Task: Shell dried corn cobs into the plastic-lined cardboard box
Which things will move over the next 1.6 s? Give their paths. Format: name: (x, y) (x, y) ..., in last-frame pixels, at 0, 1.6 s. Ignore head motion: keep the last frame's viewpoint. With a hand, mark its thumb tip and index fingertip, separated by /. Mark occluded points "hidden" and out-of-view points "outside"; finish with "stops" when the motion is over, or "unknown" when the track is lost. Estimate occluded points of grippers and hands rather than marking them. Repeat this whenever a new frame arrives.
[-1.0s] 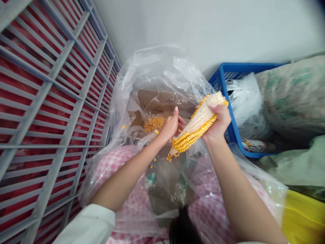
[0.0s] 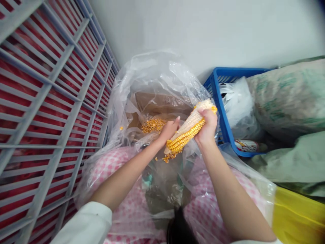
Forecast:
partly shelled yellow corn cob: (191, 127) (186, 132)
right hand: (201, 110)/(201, 109) (190, 115)/(194, 115)

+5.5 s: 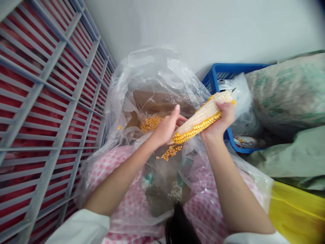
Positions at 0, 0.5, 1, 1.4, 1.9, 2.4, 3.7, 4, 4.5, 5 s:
left hand: (177, 106)/(187, 127) (174, 103)/(182, 123) (184, 115)/(180, 134) (175, 106)/(180, 124) (183, 115)/(182, 132) (176, 107)/(185, 125) (183, 112)/(179, 133) (168, 101)/(181, 123) (182, 111)/(179, 132) (178, 108)/(180, 131)

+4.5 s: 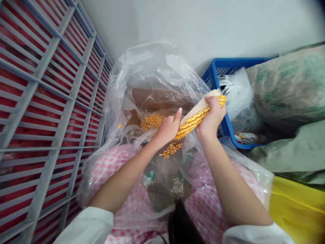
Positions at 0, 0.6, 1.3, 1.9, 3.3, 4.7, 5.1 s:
left hand: (181, 108)/(179, 129) (178, 105)/(180, 129) (173, 101)/(181, 120) (181, 109)/(181, 128) (198, 121)/(199, 124) (202, 131)/(197, 123) (201, 134)/(199, 126)
right hand: (209, 97)/(210, 98) (210, 98)/(211, 99) (211, 98)/(211, 98) (200, 99)/(202, 101) (213, 93)/(209, 98) (210, 92)/(209, 96) (210, 93)/(210, 97)

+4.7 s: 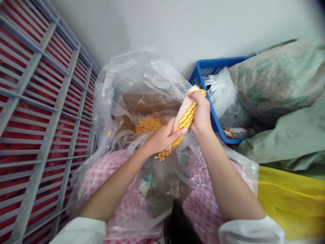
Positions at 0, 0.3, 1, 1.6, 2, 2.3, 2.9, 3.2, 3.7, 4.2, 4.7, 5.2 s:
partly shelled yellow corn cob: (185, 118) (186, 119) (182, 122) (181, 127) (183, 132) (180, 128) (182, 125) (182, 126) (184, 128) (181, 133) (177, 133) (173, 132)
left hand: (186, 130)/(183, 123) (186, 134)/(185, 126) (188, 135)/(176, 133) (186, 139)/(172, 134) (177, 130)/(176, 136) (175, 123)/(177, 130) (178, 124)/(187, 124) (178, 124)/(185, 127) (179, 128)/(185, 132) (172, 122)/(173, 136) (170, 121)/(171, 134) (173, 119)/(170, 132)

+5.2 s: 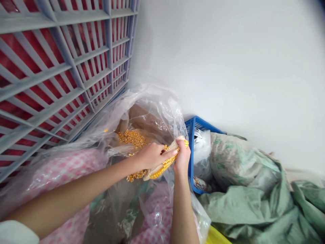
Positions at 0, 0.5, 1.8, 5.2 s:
left hand: (173, 152)/(163, 159) (173, 151)/(163, 156) (165, 137)/(161, 153) unknown
right hand: (178, 141)/(176, 142) (180, 139)/(174, 141) (179, 139)/(169, 141) (103, 129)/(106, 131)

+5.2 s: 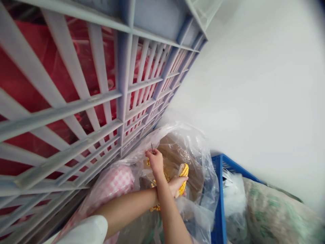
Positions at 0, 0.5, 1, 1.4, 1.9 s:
partly shelled yellow corn cob: hidden (186, 185) (193, 185) (200, 183) (202, 194)
thin metal pick: (152, 147) (152, 160) (191, 170) (224, 178) (225, 183)
right hand: (147, 151)/(147, 154) (152, 167)/(151, 169) (209, 171)/(205, 167) (226, 178)/(215, 176) (219, 177)/(211, 175)

